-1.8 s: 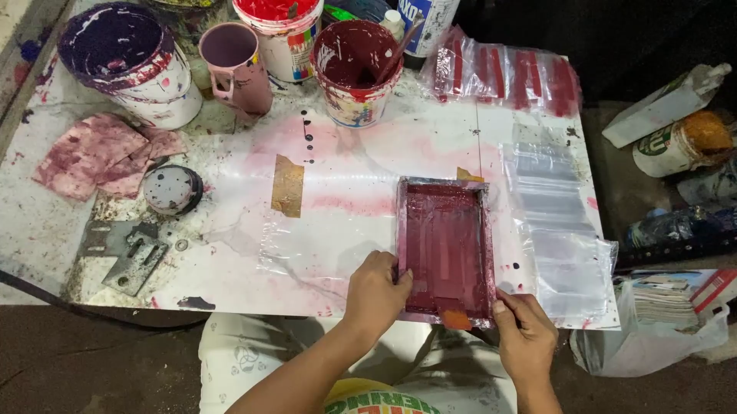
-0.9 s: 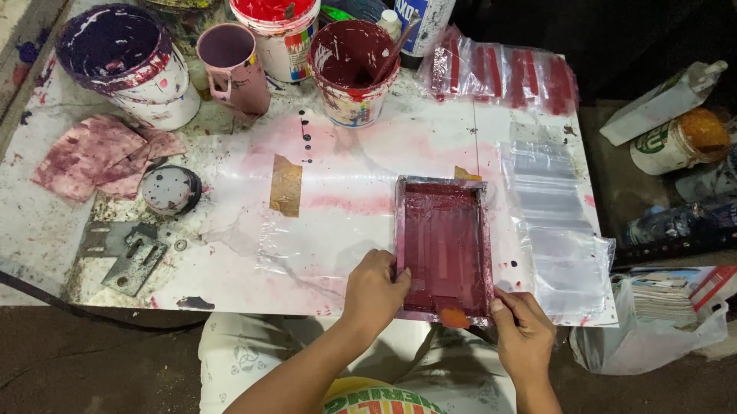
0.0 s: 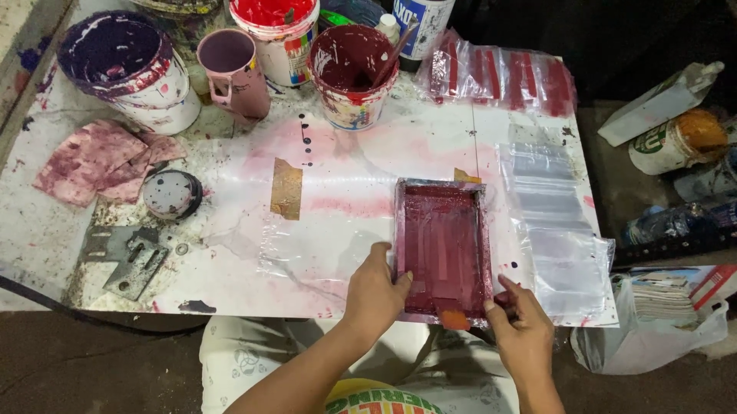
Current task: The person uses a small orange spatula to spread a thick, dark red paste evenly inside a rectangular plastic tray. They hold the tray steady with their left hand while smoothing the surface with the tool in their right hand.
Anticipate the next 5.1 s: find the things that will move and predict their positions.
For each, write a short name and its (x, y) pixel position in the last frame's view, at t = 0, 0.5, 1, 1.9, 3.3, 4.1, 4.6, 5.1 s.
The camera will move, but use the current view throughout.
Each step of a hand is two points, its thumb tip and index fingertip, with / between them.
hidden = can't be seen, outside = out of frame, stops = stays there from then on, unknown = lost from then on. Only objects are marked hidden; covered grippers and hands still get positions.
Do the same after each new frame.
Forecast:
left hand: (407, 274)/(392, 248) (409, 275)/(402, 241) (383, 268)/(400, 247) (362, 266)/(400, 245) (416, 317)/(402, 249) (371, 270)/(398, 251) (369, 265)/(399, 248) (407, 265)/(403, 248)

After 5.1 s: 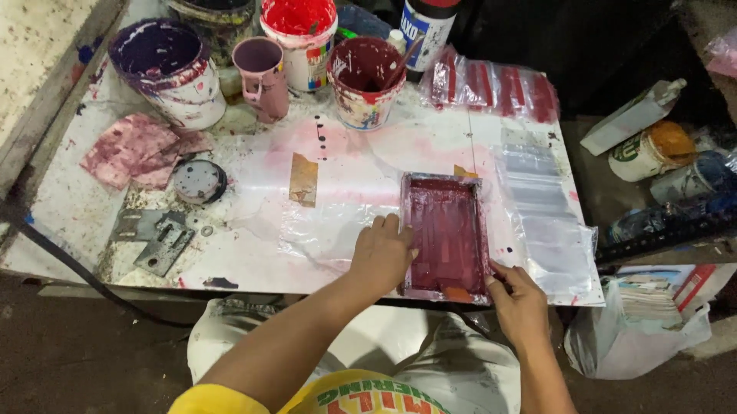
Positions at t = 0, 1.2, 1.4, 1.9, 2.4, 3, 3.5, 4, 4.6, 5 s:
small orange spatula: (457, 293) (457, 293) (457, 293) (457, 293) (457, 293) (457, 293) (457, 293) (456, 289) (433, 184) (429, 192)
left hand: (413, 249)/(409, 235) (414, 251)/(402, 249) (414, 251)/(402, 239) (413, 251)/(404, 233) (414, 251)/(405, 220) (422, 293)/(412, 238) (424, 300)/(415, 234) (424, 300)/(413, 239) (424, 295)/(418, 213) (425, 295)/(413, 213)
right hand: (491, 278)/(489, 261) (490, 280)/(491, 264) (490, 280)/(492, 265) (490, 280)/(491, 265) (490, 281)/(490, 263) (488, 278)/(488, 261) (492, 269)/(491, 253) (452, 291)/(447, 277) (430, 186)/(429, 184) (423, 191)/(425, 197)

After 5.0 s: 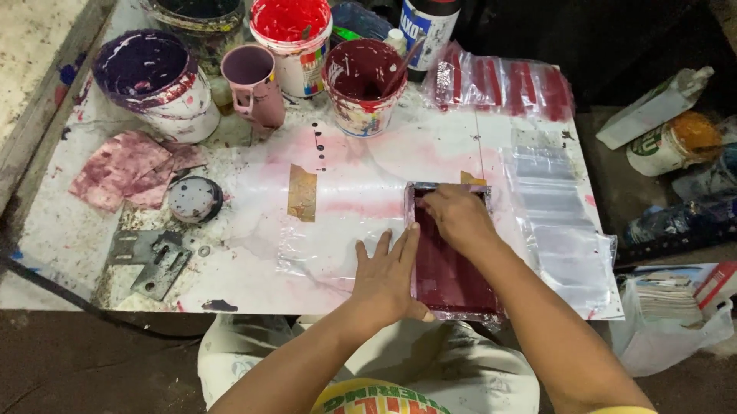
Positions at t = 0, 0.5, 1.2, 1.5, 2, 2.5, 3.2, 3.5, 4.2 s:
small orange spatula: (433, 204) (440, 301) (467, 212) (450, 196) (448, 205) (465, 302) (461, 207) stops
right hand: (427, 202)/(430, 208) (442, 300)/(436, 297) (468, 220)/(468, 212) (450, 199)/(448, 193) (447, 206)/(447, 206) (459, 306)/(457, 300) (460, 214)/(465, 208) (456, 210)/(464, 203) (459, 213)/(468, 201)

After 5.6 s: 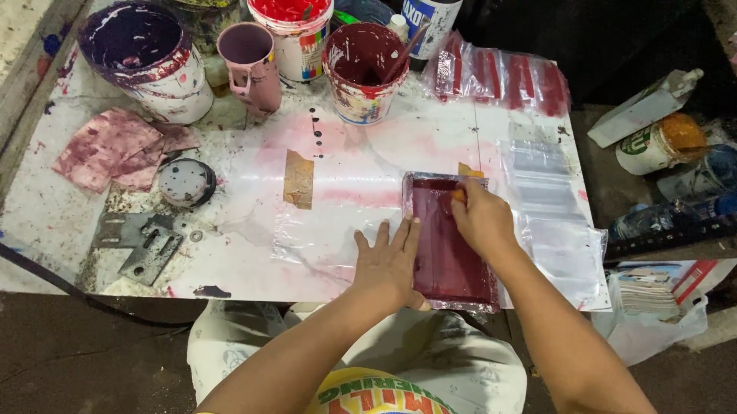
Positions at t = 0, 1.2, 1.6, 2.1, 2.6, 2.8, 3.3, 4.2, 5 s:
small orange spatula: (458, 195) (459, 189) (451, 195) (469, 282) (451, 196) (450, 196) (459, 293) (455, 252) (459, 195)
right hand: (457, 202)/(461, 191) (461, 193)/(462, 187) (452, 198)/(455, 199) (462, 284)/(464, 285) (449, 198)/(450, 195) (450, 198)/(451, 198) (456, 294)/(460, 301) (455, 259)/(455, 255) (456, 200)/(462, 195)

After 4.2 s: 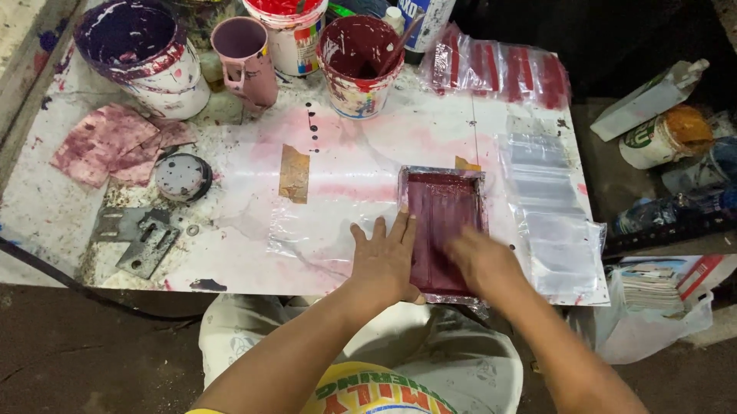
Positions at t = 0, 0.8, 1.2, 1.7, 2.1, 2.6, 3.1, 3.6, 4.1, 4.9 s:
small orange spatula: (453, 246) (457, 189) (457, 188) (443, 190) (453, 282) (456, 183) (463, 287) (453, 190) (461, 294) (450, 249)
right hand: (452, 253)/(452, 250) (454, 194)/(460, 189) (456, 195)/(461, 195) (443, 191)/(441, 190) (448, 285)/(444, 284) (457, 187)/(460, 188) (456, 290)/(464, 293) (450, 191)/(447, 186) (459, 299)/(453, 289) (450, 253)/(448, 250)

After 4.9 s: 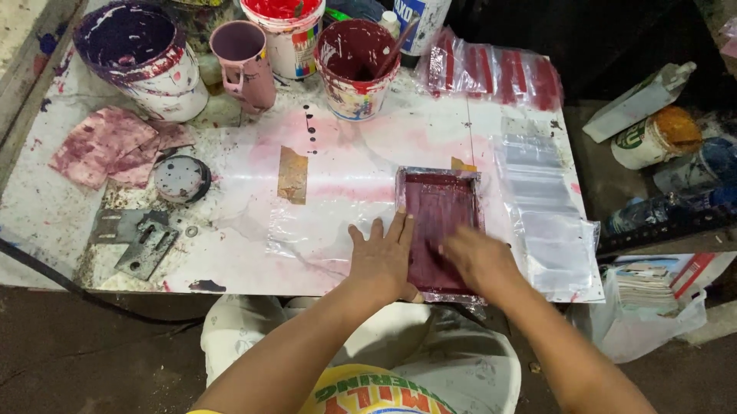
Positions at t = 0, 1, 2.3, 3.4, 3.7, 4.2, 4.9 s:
small orange spatula: (447, 248) (447, 193) (455, 186) (450, 192) (459, 268) (447, 272) (451, 196)
right hand: (448, 251)/(445, 250) (447, 197)/(444, 192) (448, 192)/(459, 184) (449, 194)/(448, 193) (456, 268)/(456, 272) (450, 267)/(442, 262) (449, 203)/(456, 195)

